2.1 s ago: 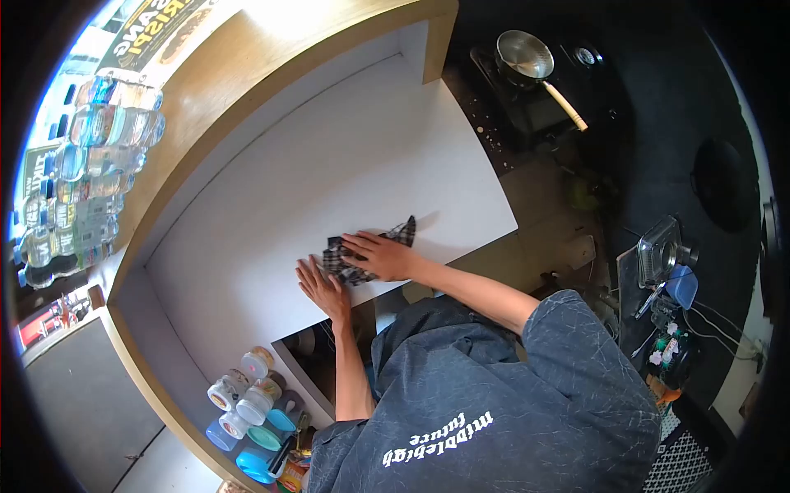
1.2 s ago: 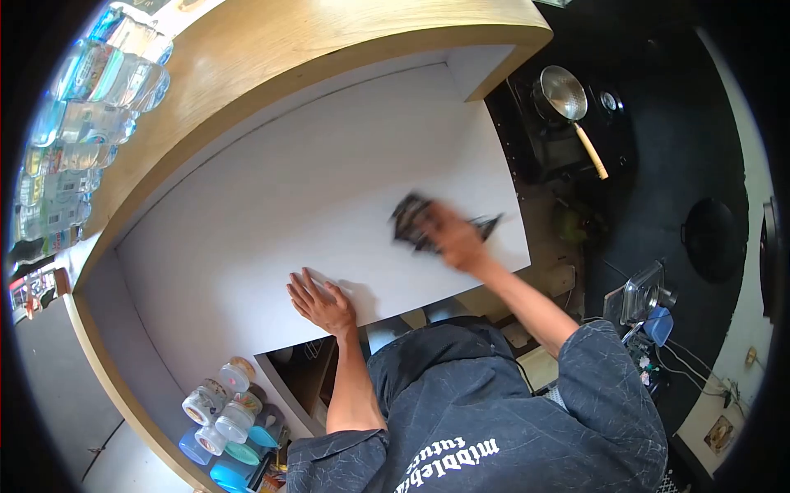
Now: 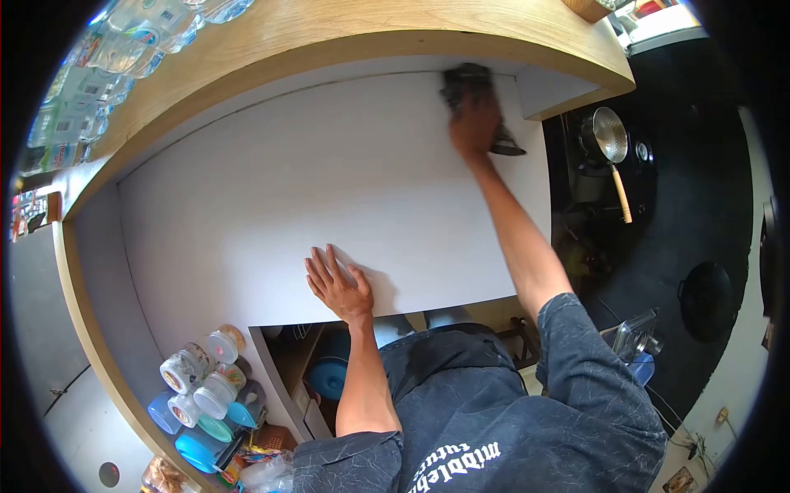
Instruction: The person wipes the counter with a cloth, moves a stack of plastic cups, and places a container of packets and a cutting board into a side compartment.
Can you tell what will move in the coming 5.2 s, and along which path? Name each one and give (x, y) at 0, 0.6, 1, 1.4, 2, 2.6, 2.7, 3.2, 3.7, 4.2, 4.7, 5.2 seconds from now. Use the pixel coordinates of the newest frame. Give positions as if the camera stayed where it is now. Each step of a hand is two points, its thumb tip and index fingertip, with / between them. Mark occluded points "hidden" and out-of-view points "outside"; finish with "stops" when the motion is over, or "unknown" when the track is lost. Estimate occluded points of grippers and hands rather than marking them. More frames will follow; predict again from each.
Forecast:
black and white checkered cloth: (473, 101) (531, 151) (377, 238) (517, 177) (334, 300) (523, 249) (463, 244) (358, 229) (507, 166) (280, 225) (498, 100) (273, 242)
left hand: (349, 267)/(328, 246) (350, 268)/(329, 246) (341, 276)/(328, 248) (341, 281)/(331, 254) (277, 301)/(256, 285) (251, 292)/(234, 281) stops
right hand: (457, 110)/(464, 85) (511, 161)/(524, 136) (375, 269)/(361, 237) (500, 194)/(517, 169) (345, 322)/(317, 305) (500, 250)/(528, 238) (443, 257)/(461, 234) (354, 250)/(344, 223) (493, 176)/(508, 156) (284, 253)/(263, 235) (474, 107)/(496, 89) (279, 270)/(257, 247)

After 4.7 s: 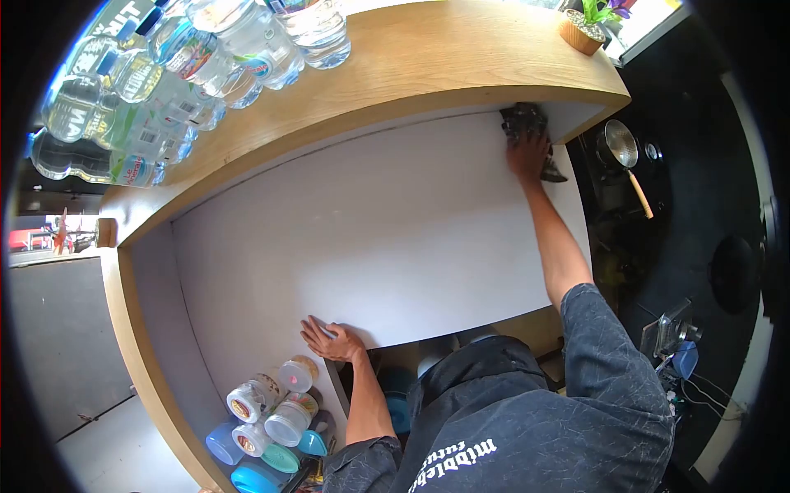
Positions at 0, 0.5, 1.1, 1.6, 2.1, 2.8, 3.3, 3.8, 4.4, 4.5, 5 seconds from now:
black and white checkered cloth: (527, 132) (350, 272) (556, 192) (307, 301) (474, 143) (251, 243) (466, 154) (491, 161) (257, 298) (256, 272) (241, 280)
left hand: (327, 327)/(308, 317) (327, 326)/(309, 317) (329, 328)/(308, 317) (297, 327)/(273, 317) stops
right hand: (509, 140)/(524, 122) (357, 297)/(335, 278) (535, 199)/(552, 183) (317, 324)/(295, 305) (464, 150)/(467, 125) (258, 265)/(240, 249) (452, 166)/(461, 139) (478, 174)/(487, 151) (280, 309)/(253, 308) (280, 277)/(251, 281) (259, 291)/(237, 288)

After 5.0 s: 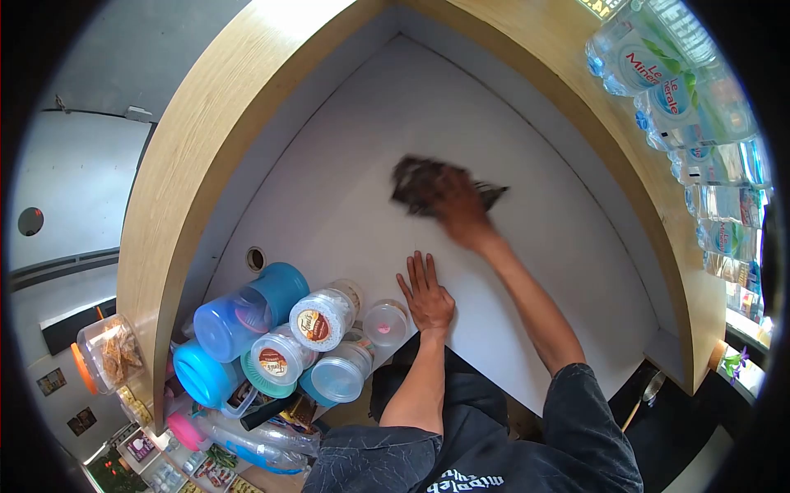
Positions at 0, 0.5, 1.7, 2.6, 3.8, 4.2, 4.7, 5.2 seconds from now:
black and white checkered cloth: (436, 187) (449, 134) (373, 84) (427, 98) (427, 170) (403, 226) (568, 340) (436, 272)
left hand: (435, 289)/(426, 257) (436, 290)/(427, 255) (437, 289)/(427, 254) (438, 290)/(427, 255) (439, 289)/(426, 255) (441, 287)/(429, 262) (438, 344)/(442, 322) (424, 364)/(424, 340)
right hand: (439, 217)/(424, 188) (458, 160)/(447, 133) (357, 100)/(357, 73) (417, 118)/(423, 94) (422, 194)/(424, 162) (409, 252)/(397, 224) (548, 351)/(571, 336) (424, 298)/(420, 265)

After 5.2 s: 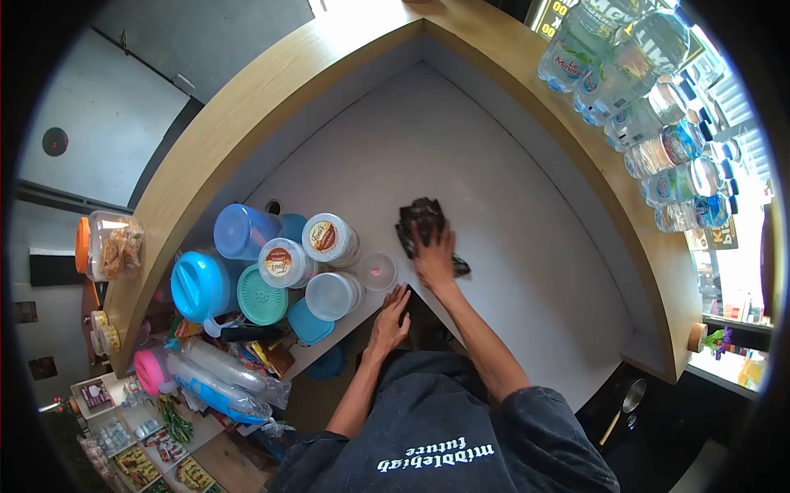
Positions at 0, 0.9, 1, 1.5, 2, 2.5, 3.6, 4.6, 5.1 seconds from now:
black and white checkered cloth: (426, 232) (576, 396) (573, 384) (522, 316) (597, 390) (515, 240) (620, 335) (576, 357) (558, 356)
left hand: (407, 315)/(410, 290) (427, 314)/(425, 288) (429, 312)/(426, 286) (440, 295)/(416, 276) (442, 284)/(414, 274) (441, 290)/(418, 275) (439, 289)/(417, 274) (441, 289)/(418, 274) (432, 305)/(427, 284)
right hand: (413, 256)/(414, 222) (565, 391)/(577, 395) (562, 379)/(575, 383) (507, 334)/(520, 315) (591, 381)/(599, 387) (504, 254)/(515, 239) (614, 330)/(624, 334) (558, 366)/(578, 359) (541, 359)/(557, 355)

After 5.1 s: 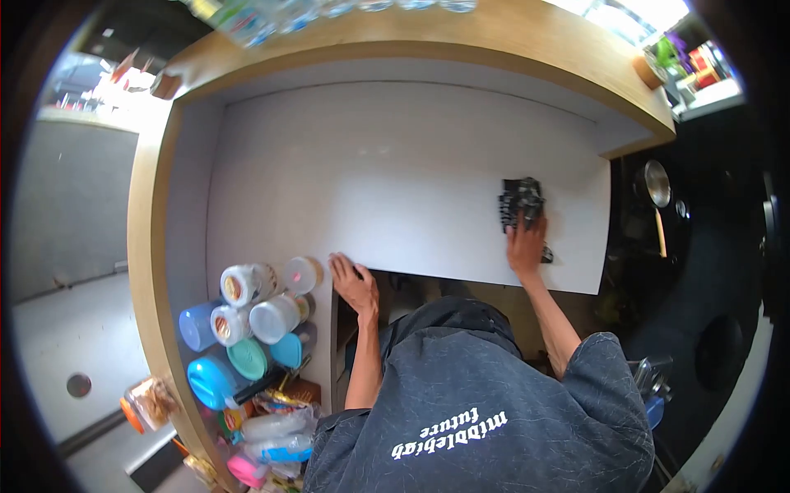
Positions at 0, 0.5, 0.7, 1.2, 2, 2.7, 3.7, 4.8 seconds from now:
black and white checkered cloth: (522, 211) (335, 238) (383, 231) (588, 250) (519, 213) (528, 205) (578, 248) (582, 253)
left hand: (357, 265)/(339, 254) (344, 300)/(332, 277) (337, 304)/(330, 282) (336, 304)/(336, 284) (341, 307)/(334, 282) stops
right hand: (508, 227)/(522, 210) (339, 262)/(336, 241) (384, 258)/(388, 237) (569, 256)/(586, 254) (512, 235)/(520, 218) (515, 228)/(527, 213) (576, 258)/(601, 248) (585, 258)/(594, 245)

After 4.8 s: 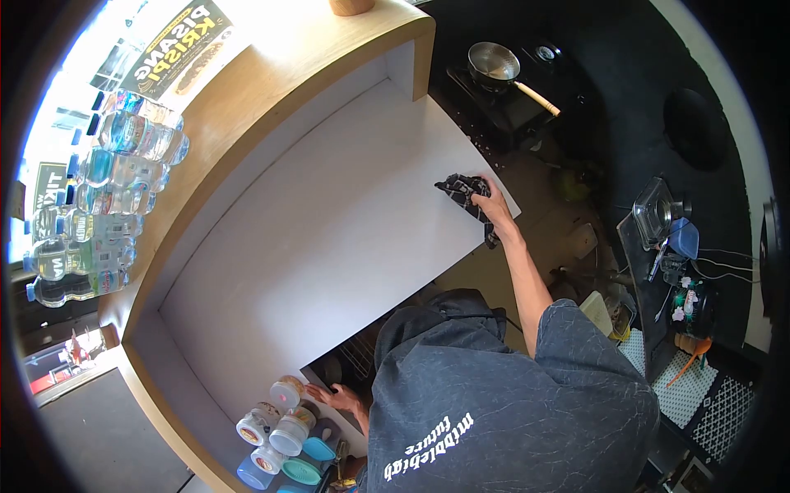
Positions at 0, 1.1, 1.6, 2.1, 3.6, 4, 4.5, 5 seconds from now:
black and white checkered cloth: (469, 197) (444, 207) (405, 215) (387, 198) (308, 242) (278, 310) (232, 292) (220, 393)
left hand: (333, 389)/(307, 383) (334, 390)/(307, 383) (333, 389)/(306, 384) (333, 389)/(306, 383) (319, 383)/(301, 372) (283, 358)/(260, 351) (281, 356)/(258, 353) (286, 353)/(273, 349)
right hand: (473, 199)/(476, 178) (453, 226)/(435, 208) (403, 236)/(394, 205) (394, 218)/(376, 203) (316, 257)/(292, 240) (300, 310)/(269, 315) (242, 301)/(221, 291) (231, 394)/(220, 399)

